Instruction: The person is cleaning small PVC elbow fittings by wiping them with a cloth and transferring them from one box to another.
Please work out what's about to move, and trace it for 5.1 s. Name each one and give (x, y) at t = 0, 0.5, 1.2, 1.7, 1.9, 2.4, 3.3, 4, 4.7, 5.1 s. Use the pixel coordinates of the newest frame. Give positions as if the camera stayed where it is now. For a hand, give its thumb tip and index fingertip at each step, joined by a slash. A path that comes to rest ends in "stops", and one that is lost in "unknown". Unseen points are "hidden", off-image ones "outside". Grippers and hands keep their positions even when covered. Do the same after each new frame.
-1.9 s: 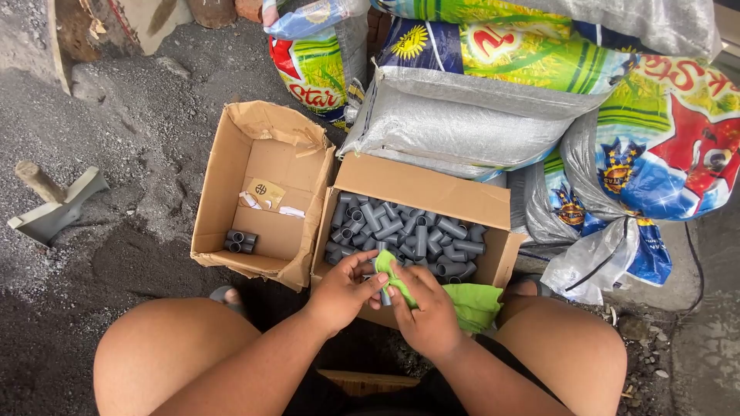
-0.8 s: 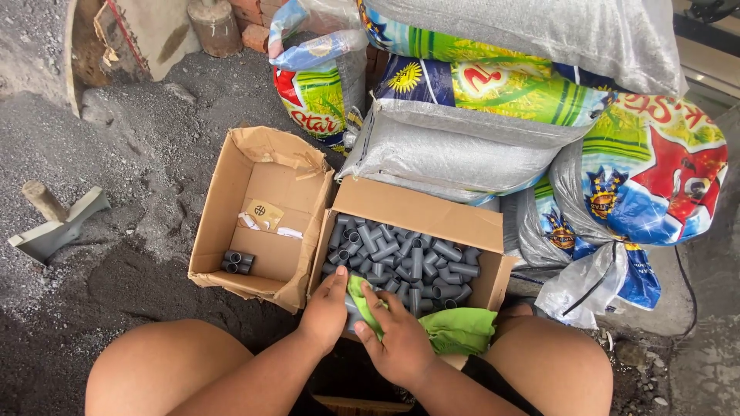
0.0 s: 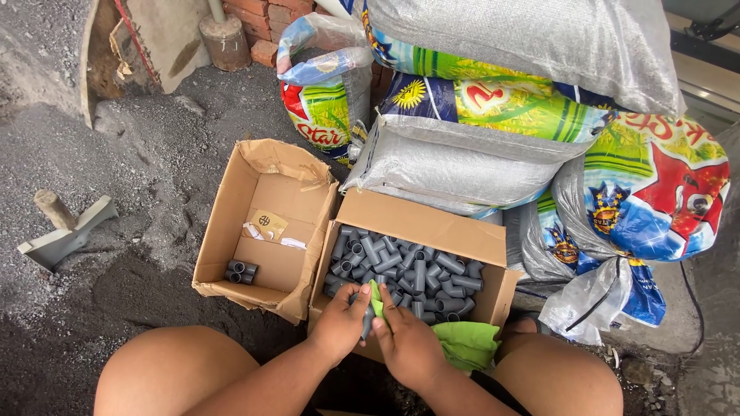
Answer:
gray PVC pipe fitting: (368, 317) (368, 324) (374, 324) (366, 330) (373, 323) (366, 330) (371, 324) (375, 330) (367, 332) (379, 307)
left hand: (368, 286)/(370, 297) (368, 292)/(369, 310) (377, 298)/(373, 312) (370, 303)/(372, 310) (372, 298)/(373, 310) (369, 297)/(367, 315) (370, 299)/(370, 310) (372, 305)/(371, 317) (367, 300)/(368, 312) (363, 293)/(374, 299)
right hand: (376, 321)/(383, 285) (372, 330)/(373, 320) (389, 313)/(390, 312) (376, 333)/(378, 329) (393, 307)/(392, 295) (373, 331)/(372, 315) (384, 318)/(382, 304) (387, 318)/(383, 307) (371, 334)/(369, 322) (372, 336)/(368, 326)

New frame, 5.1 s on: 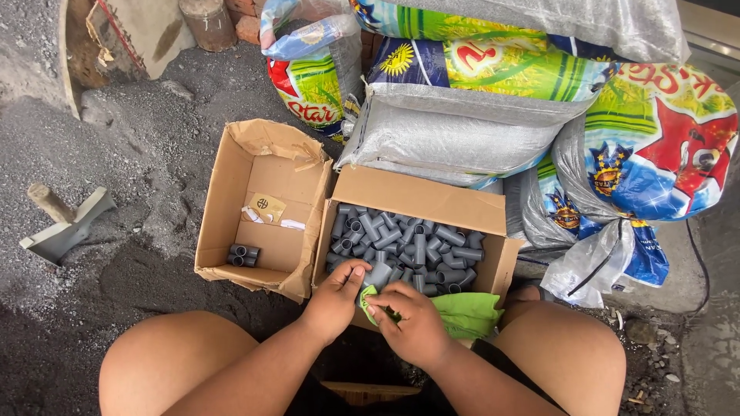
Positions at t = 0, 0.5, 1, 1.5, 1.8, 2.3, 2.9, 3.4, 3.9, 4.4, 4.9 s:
gray PVC pipe fitting: (377, 280) (369, 282) (344, 257) (323, 260) (317, 265) (334, 269) (371, 299) (361, 306) (373, 298) (365, 285) (365, 287)
green cloth: (452, 314) (454, 313) (446, 307) (425, 307) (426, 305) (441, 297) (460, 306) (456, 308) (460, 308) (449, 307) (449, 301)
left hand: (359, 267)/(372, 272) (368, 273)/(369, 274) (354, 267)/(341, 254) (335, 267)/(325, 269) (327, 268)/(317, 266) (329, 267)/(331, 274) (370, 281)/(382, 296) (358, 289)/(367, 310) (368, 280)/(379, 304) (357, 262)/(368, 269) (365, 273)/(376, 287)
right hand: (370, 308)/(365, 298) (387, 284)/(386, 274) (381, 291)/(383, 280) (360, 343)/(354, 318) (357, 331)/(357, 302) (382, 262)/(383, 248) (385, 290)/(376, 263) (376, 294)/(366, 271) (386, 287)/(379, 263) (379, 285)/(373, 258) (378, 278)/(370, 259)

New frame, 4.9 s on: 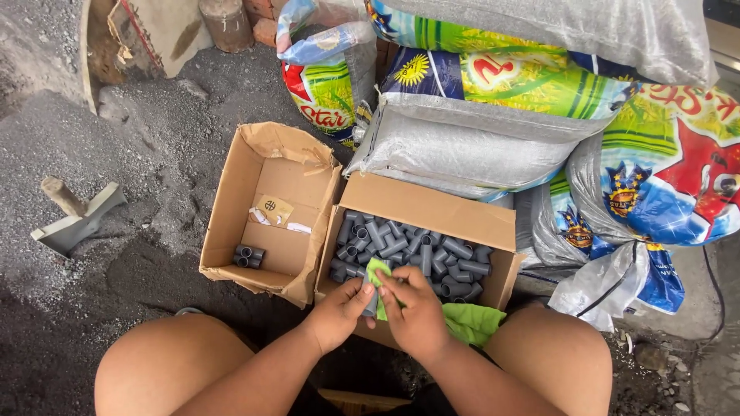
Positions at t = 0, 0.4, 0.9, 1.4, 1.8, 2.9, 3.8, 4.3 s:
left hand: (370, 285)/(380, 299) (360, 279)/(371, 305) (356, 282)/(370, 314) (377, 297)/(380, 282) (380, 298)/(381, 296) (371, 301)/(375, 290) (375, 313)/(382, 296) (371, 307)/(375, 295)
right hand: (383, 290)/(377, 270) (371, 308)/(367, 294) (375, 305)/(373, 287) (380, 305)/(375, 293) (377, 307)/(373, 302) (380, 307)/(375, 287) (390, 299)/(386, 279) (379, 312)/(377, 299)

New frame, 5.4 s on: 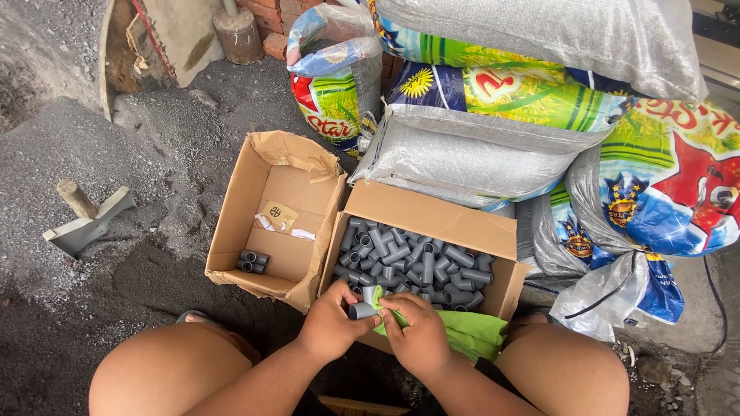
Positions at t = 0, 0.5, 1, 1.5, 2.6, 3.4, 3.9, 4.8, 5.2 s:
gray PVC pipe fitting: (365, 305) (366, 310) (364, 304) (376, 296) (372, 304) (374, 298) (378, 297) (377, 294) (375, 299)
left hand: (378, 317)/(353, 311) (380, 323)/(353, 316) (376, 305)/(351, 312) (368, 300)/(377, 296) (368, 314)/(378, 288) (370, 318)/(378, 284) (347, 324)/(385, 309) (371, 298)/(372, 288) (379, 311)/(370, 302)
right hand: (383, 311)/(380, 300) (378, 317)/(375, 300) (385, 310)/(383, 292) (377, 319)/(376, 308) (381, 315)/(377, 297) (395, 296)/(391, 282) (401, 296)/(401, 294) (400, 295)/(398, 285) (399, 298)/(395, 297)

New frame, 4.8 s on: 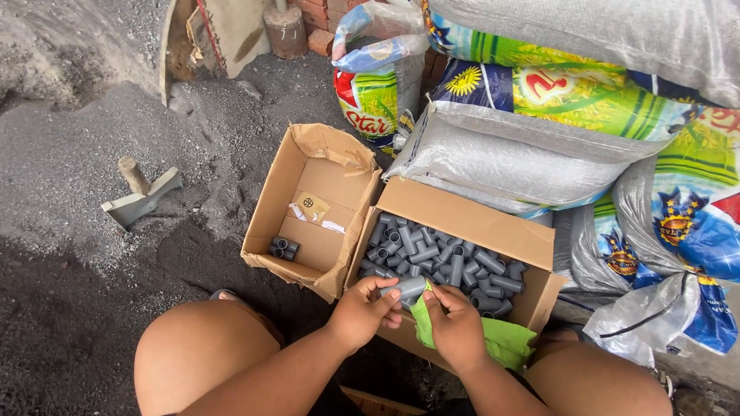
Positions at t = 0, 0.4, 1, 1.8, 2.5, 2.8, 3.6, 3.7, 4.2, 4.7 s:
gray PVC pipe fitting: (404, 290) (401, 295) (403, 286) (413, 267) (420, 270) (423, 268) (414, 280) (415, 275) (395, 297) (395, 296)
left hand: (397, 294)/(398, 283) (404, 307)/(395, 298) (403, 290)/(400, 281) (412, 282)/(411, 274) (423, 284)/(416, 277) (423, 283)/(415, 275) (417, 297)/(409, 283) (414, 293)/(405, 279) (404, 310)/(405, 281) (401, 308)/(400, 283)
right hand: (427, 294)/(425, 284) (425, 297)/(420, 295) (426, 285)/(422, 270) (432, 285)/(431, 266) (431, 284)/(432, 268) (434, 282)/(436, 271) (433, 281)/(434, 265) (419, 289)/(415, 277) (416, 293)/(409, 282) (410, 292)/(408, 279)

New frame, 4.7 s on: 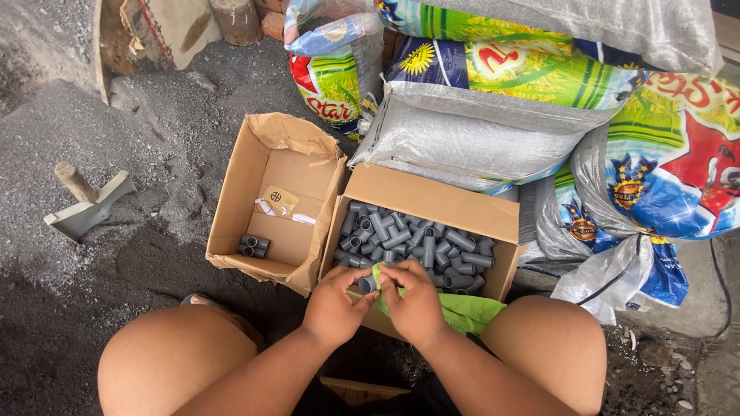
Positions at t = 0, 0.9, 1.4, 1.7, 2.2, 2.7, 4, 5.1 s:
gray PVC pipe fitting: (368, 283) (369, 279) (367, 276) (361, 274) (366, 304) (364, 297) (364, 295) (365, 302)
left hand: (374, 295)/(372, 269) (376, 291)/(373, 268) (376, 281)/(370, 262) (373, 278)/(367, 276) (360, 270)/(374, 277) (362, 274)/(373, 266) (367, 267)/(371, 274) (370, 269)/(376, 278)
right hand: (382, 278)/(379, 265) (383, 276)/(377, 264) (388, 276)/(382, 266) (380, 282)/(375, 272) (374, 284)/(370, 275) (375, 287)/(371, 276) (374, 294)/(373, 283) (375, 290)/(373, 282)

